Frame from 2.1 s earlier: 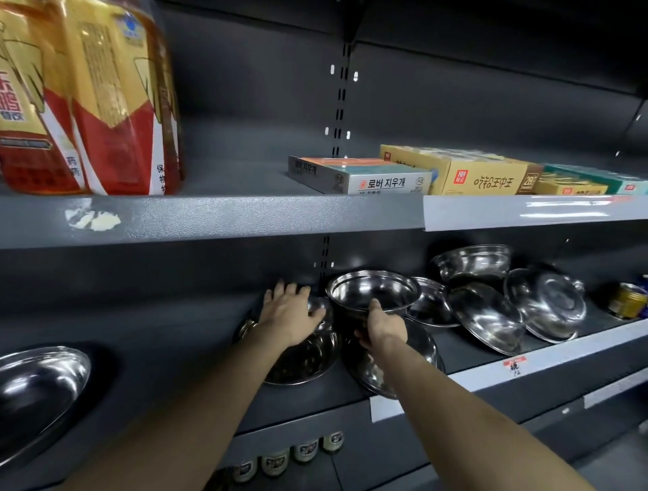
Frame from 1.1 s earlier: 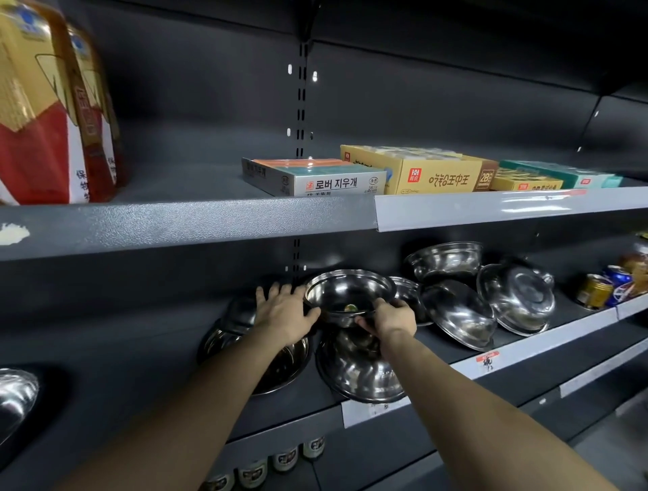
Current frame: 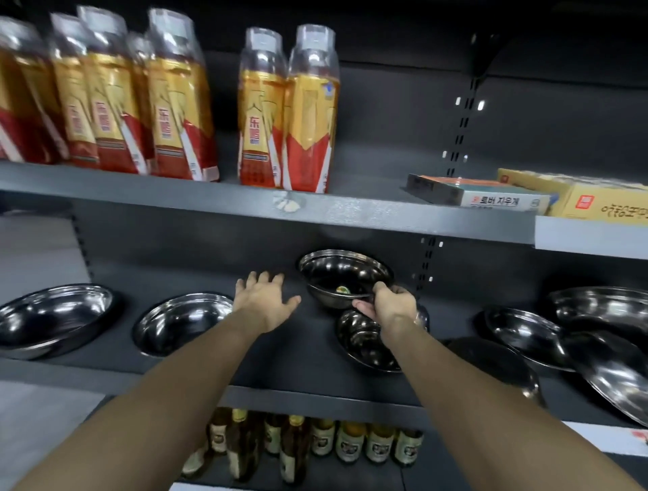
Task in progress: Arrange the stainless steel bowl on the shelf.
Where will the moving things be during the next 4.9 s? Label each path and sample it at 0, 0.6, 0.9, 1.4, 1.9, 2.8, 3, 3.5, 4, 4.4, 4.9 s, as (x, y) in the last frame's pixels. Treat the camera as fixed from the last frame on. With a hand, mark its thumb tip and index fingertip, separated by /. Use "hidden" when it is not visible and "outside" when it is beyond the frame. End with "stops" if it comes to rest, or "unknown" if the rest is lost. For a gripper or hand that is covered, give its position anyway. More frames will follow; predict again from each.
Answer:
steel bowl with green sticker: (344, 277) (229, 284) (195, 296) (186, 317) (187, 325) stops
left hand: (299, 294)/(279, 272) (177, 307)/(156, 294) (136, 315)/(114, 301) (129, 324)/(105, 312) (199, 313)/(178, 303) (367, 312)/(353, 302) (376, 309)/(361, 297) (384, 297)/(359, 290) (377, 295)/(356, 290) (368, 286)/(348, 277) (344, 273)/(346, 282)
right hand: (377, 287)/(387, 288) (261, 291)/(277, 288) (227, 305)/(235, 302) (211, 327)/(214, 322) (254, 317)/(265, 316) (420, 320)/(420, 326) (421, 320)/(429, 326) (412, 316)/(417, 329) (400, 315)/(415, 319) (400, 337)/(436, 308) (451, 309)/(442, 311)

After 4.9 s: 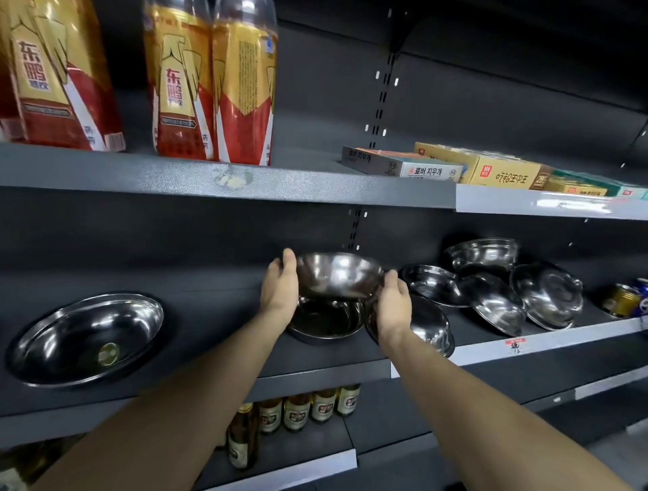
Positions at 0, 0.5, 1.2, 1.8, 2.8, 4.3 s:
plain steel bowl: (337, 276) (344, 283) (332, 290) (324, 304) (312, 309) (312, 309)
plain steel bowl: (421, 326) (421, 326) (421, 326) (421, 326) (421, 326) (408, 326)
left hand: (286, 250)/(286, 260) (314, 277)/(297, 260) (281, 307)/(261, 289) (277, 309)/(258, 292) (299, 299)/(286, 290) (410, 305)/(387, 323)
right hand: (388, 272)/(378, 275) (381, 296)/(381, 297) (363, 302)/(364, 301) (355, 313)/(353, 312) (352, 312)/(362, 309) (434, 312)/(435, 325)

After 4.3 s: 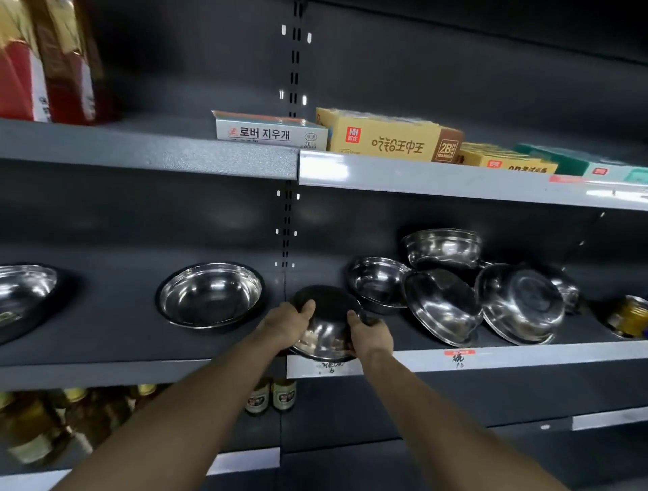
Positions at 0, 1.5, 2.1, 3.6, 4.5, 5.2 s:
plain steel bowl: (327, 323) (321, 288) (276, 265) (207, 297) stops
left hand: (313, 300)/(296, 318) (283, 278)/(277, 281) (176, 293)/(167, 283) (240, 301)/(243, 288) (395, 312)/(386, 292) (430, 290)/(415, 267)
right hand: (349, 310)/(357, 324) (368, 302)/(361, 303) (309, 288)/(310, 283) (318, 325)/(320, 316) (449, 300)/(448, 306) (477, 302)/(476, 318)

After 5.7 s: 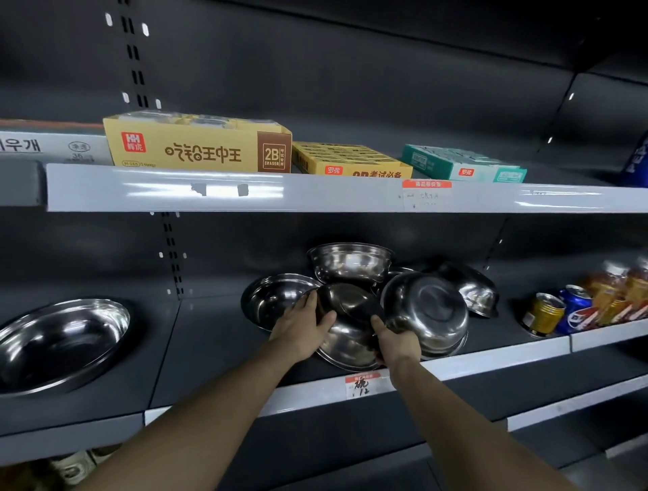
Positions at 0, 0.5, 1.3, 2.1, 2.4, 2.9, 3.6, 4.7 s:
steel bowl with green sticker: (349, 325) (329, 333) (265, 336) (182, 326) (177, 345) (185, 358) (186, 353) (186, 353)
plain steel bowl: (349, 262) (349, 262) (349, 262) (349, 262) (349, 262) (349, 262) (349, 262) (345, 280)
left hand: (334, 311)/(313, 286) (311, 319)/(287, 294) (243, 323)/(226, 297) (117, 297)/(123, 301) (132, 327)/(116, 318) (129, 342)/(121, 327) (140, 331)/(133, 324) (293, 311)/(288, 290)
right hand: (372, 317)/(377, 337) (353, 323)/(358, 341) (300, 320)/(311, 335) (259, 297)/(250, 314) (242, 337)/(245, 332) (252, 343)/(252, 338) (261, 334)/(264, 346) (356, 296)/(349, 305)

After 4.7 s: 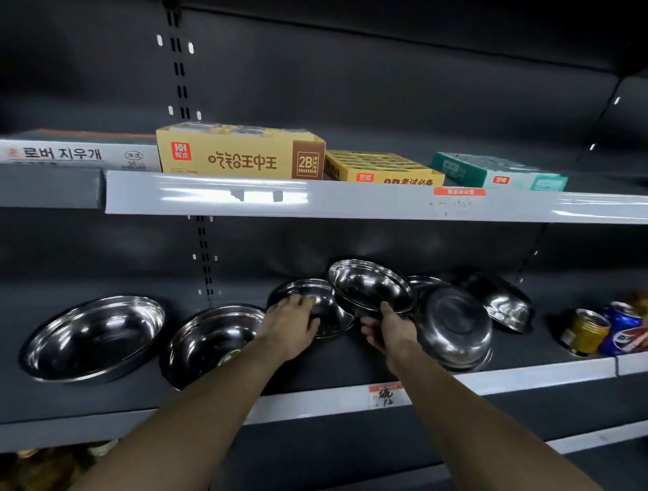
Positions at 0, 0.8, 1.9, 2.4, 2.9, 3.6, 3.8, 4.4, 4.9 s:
plain steel bowl: (371, 288) (300, 283) (227, 346) (232, 351) (232, 351) (232, 351) (232, 351) (232, 351) hidden
plain steel bowl: (312, 306) (312, 306) (312, 306) (312, 306) (308, 311) (338, 310) (333, 297) (239, 308) (226, 345)
left hand: (318, 316)/(313, 295) (219, 299)/(210, 281) (180, 336)/(178, 317) (203, 335)/(203, 312) (221, 339)/(218, 314) (221, 347)/(212, 323) (218, 339)/(210, 318) (164, 350)/(151, 327) (164, 348)/(153, 330)
right hand: (381, 304)/(374, 312) (320, 313)/(313, 315) (257, 364)/(256, 363) (297, 353)/(301, 354) (320, 328)/(308, 346) (349, 334)/(343, 336) (351, 323)/(346, 321) (275, 335)/(268, 330) (268, 360)/(262, 357)

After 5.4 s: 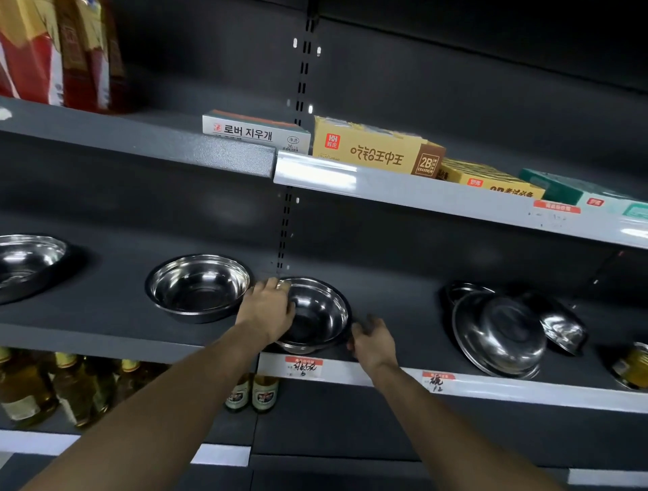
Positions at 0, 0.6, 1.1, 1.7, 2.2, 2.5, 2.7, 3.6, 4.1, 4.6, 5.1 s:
plain steel bowl: (499, 333) (499, 333) (499, 333) (507, 330) (495, 314) (460, 296) (447, 312) (432, 321) stops
left hand: (293, 299)/(287, 279) (375, 322)/(370, 302) (446, 334)/(434, 315) (501, 327)/(467, 314) (468, 298)/(451, 301) (420, 281)/(414, 291) (401, 280)/(397, 295) (380, 309)/(364, 281) (371, 316)/(359, 300) (413, 313)/(403, 294) (497, 327)/(485, 307)
right hand: (356, 325)/(359, 317) (458, 352)/(463, 342) (534, 353)/(547, 357) (543, 330)/(532, 345) (522, 317)/(520, 327) (483, 321)/(490, 302) (475, 328)/(476, 306) (460, 337)/(454, 343) (461, 337)/(453, 350) (504, 357)/(494, 369) (577, 369)/(565, 377)

